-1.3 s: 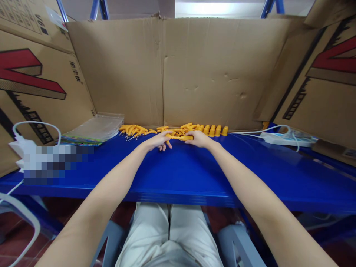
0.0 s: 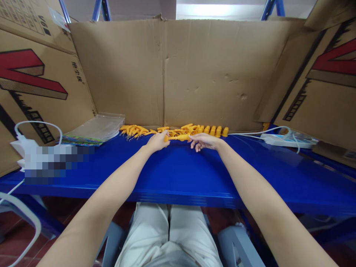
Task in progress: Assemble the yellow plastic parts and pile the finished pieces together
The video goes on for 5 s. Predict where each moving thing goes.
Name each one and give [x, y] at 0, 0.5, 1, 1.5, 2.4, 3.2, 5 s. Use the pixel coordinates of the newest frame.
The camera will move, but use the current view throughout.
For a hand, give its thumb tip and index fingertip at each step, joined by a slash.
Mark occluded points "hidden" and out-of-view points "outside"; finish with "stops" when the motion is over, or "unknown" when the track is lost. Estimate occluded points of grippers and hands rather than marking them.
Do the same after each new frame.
yellow T-shaped corkscrew handle: [167, 139] [167, 139] [167, 139] [167, 139] [169, 138] [179, 121] hidden
yellow plastic corkscrew sleeve: [184, 137] [184, 139] [184, 139] [185, 138] [182, 138] [185, 127] hidden
left hand: [169, 142]/[169, 137] [169, 142]/[170, 138] [169, 143]/[169, 137] [174, 141]/[169, 138] [175, 136]/[172, 135] [166, 138]/[166, 136] [167, 142]/[167, 143]
right hand: [187, 136]/[187, 141] [186, 134]/[190, 141] [187, 133]/[190, 141] [182, 142]/[183, 137] [183, 138]/[186, 141] [182, 127]/[180, 123] [219, 131]/[223, 133]

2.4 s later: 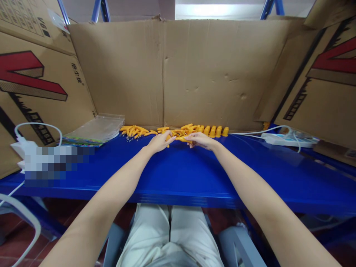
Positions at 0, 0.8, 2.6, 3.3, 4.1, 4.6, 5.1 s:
yellow T-shaped corkscrew handle: [169, 138] [179, 121] hidden hidden hidden hidden hidden
yellow plastic corkscrew sleeve: [182, 139] [185, 127] hidden hidden hidden hidden hidden
yellow T-shaped corkscrew handle: hidden hidden hidden hidden hidden [147, 127] [156, 136]
yellow plastic corkscrew sleeve: [225, 131] [225, 131] [225, 131] [226, 134] [220, 128] [216, 124] [200, 124]
left hand: [175, 136]/[173, 135] [166, 139]/[166, 136] [168, 143]/[167, 143] [168, 143]/[168, 144] [143, 136]/[145, 135] [149, 125]/[149, 126] [158, 140]/[157, 141]
right hand: [183, 139]/[186, 141] [182, 128]/[180, 124] [220, 131]/[223, 133] [222, 139]/[221, 138] [220, 132]/[218, 131] [215, 129]/[217, 123] [200, 130]/[200, 123]

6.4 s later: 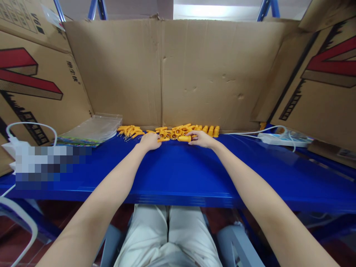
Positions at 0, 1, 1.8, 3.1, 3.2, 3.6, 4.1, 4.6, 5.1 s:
left hand: [160, 142]/[160, 141] [166, 141]/[166, 138] [168, 140]/[167, 137] [170, 141]/[167, 137] stops
right hand: [188, 144]/[185, 137] [185, 136]/[185, 137] [185, 129]/[186, 143] [183, 135]/[185, 140] [183, 133]/[186, 141] [183, 138]/[182, 136] [183, 133]/[187, 140] [184, 132]/[186, 140] [183, 137]/[181, 138]

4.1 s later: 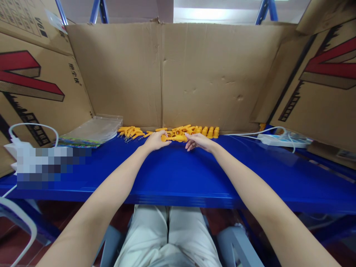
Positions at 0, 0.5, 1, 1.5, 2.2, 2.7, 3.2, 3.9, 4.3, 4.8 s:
yellow T-shaped corkscrew handle: [164, 138] [165, 138] [164, 138] [164, 138] [164, 138] [167, 137] [193, 112] [172, 123] [166, 130] hidden
yellow plastic corkscrew sleeve: [181, 138] [181, 138] [180, 138] [180, 138] [180, 138] [182, 134] [206, 114] [172, 130] stops
left hand: [171, 142]/[167, 138] [171, 142]/[167, 138] [170, 142]/[167, 138] [170, 142]/[167, 138] [171, 142]/[167, 138] [173, 142]/[170, 132] [169, 142]/[169, 144] [168, 144]/[167, 147] stops
right hand: [183, 134]/[187, 141] [184, 133]/[186, 141] [183, 138]/[181, 139] [183, 137]/[182, 140] [183, 135]/[183, 140] [186, 131]/[185, 130] [201, 117]/[206, 113] [175, 132]/[169, 128] [172, 134]/[170, 128] [200, 131]/[198, 128]

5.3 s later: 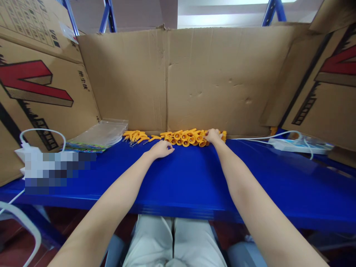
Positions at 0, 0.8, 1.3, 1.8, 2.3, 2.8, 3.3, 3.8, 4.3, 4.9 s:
yellow T-shaped corkscrew handle: [155, 137] [155, 137] [155, 137] [156, 144] [159, 149] [169, 145] [168, 145] [172, 146] stops
yellow plastic corkscrew sleeve: hidden [221, 141] [218, 142] [217, 142] [217, 142] [204, 137] [195, 144] [191, 145] stops
left hand: [173, 149]/[172, 152] [152, 144]/[149, 140] [153, 145]/[151, 143] [158, 144]/[157, 142] [157, 148]/[159, 147] [168, 148]/[170, 144] [169, 148]/[169, 143] [174, 149]/[174, 146] [172, 147]/[172, 143] [173, 146]/[173, 142]
right hand: [202, 136]/[204, 135] [220, 141]/[224, 140] [215, 148]/[217, 147] [214, 148]/[217, 146] [213, 147]/[217, 146] [207, 140]/[204, 136] [198, 147]/[193, 142] [191, 148]/[186, 143] [190, 148]/[189, 140] [193, 135]/[192, 148]

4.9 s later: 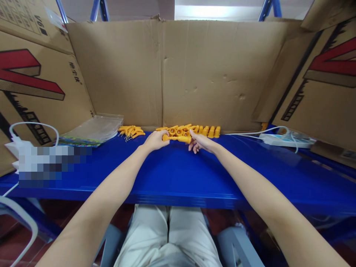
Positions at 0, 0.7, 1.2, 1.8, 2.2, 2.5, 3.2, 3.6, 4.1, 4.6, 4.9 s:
right hand: [188, 130]/[187, 143] [187, 130]/[186, 141] [185, 135]/[188, 143] [185, 139]/[184, 137] [185, 136]/[186, 142] [186, 131]/[186, 144] [186, 133]/[188, 143] [190, 128]/[186, 141] [186, 137]/[184, 138] [190, 133]/[186, 133] [187, 139]/[185, 135]

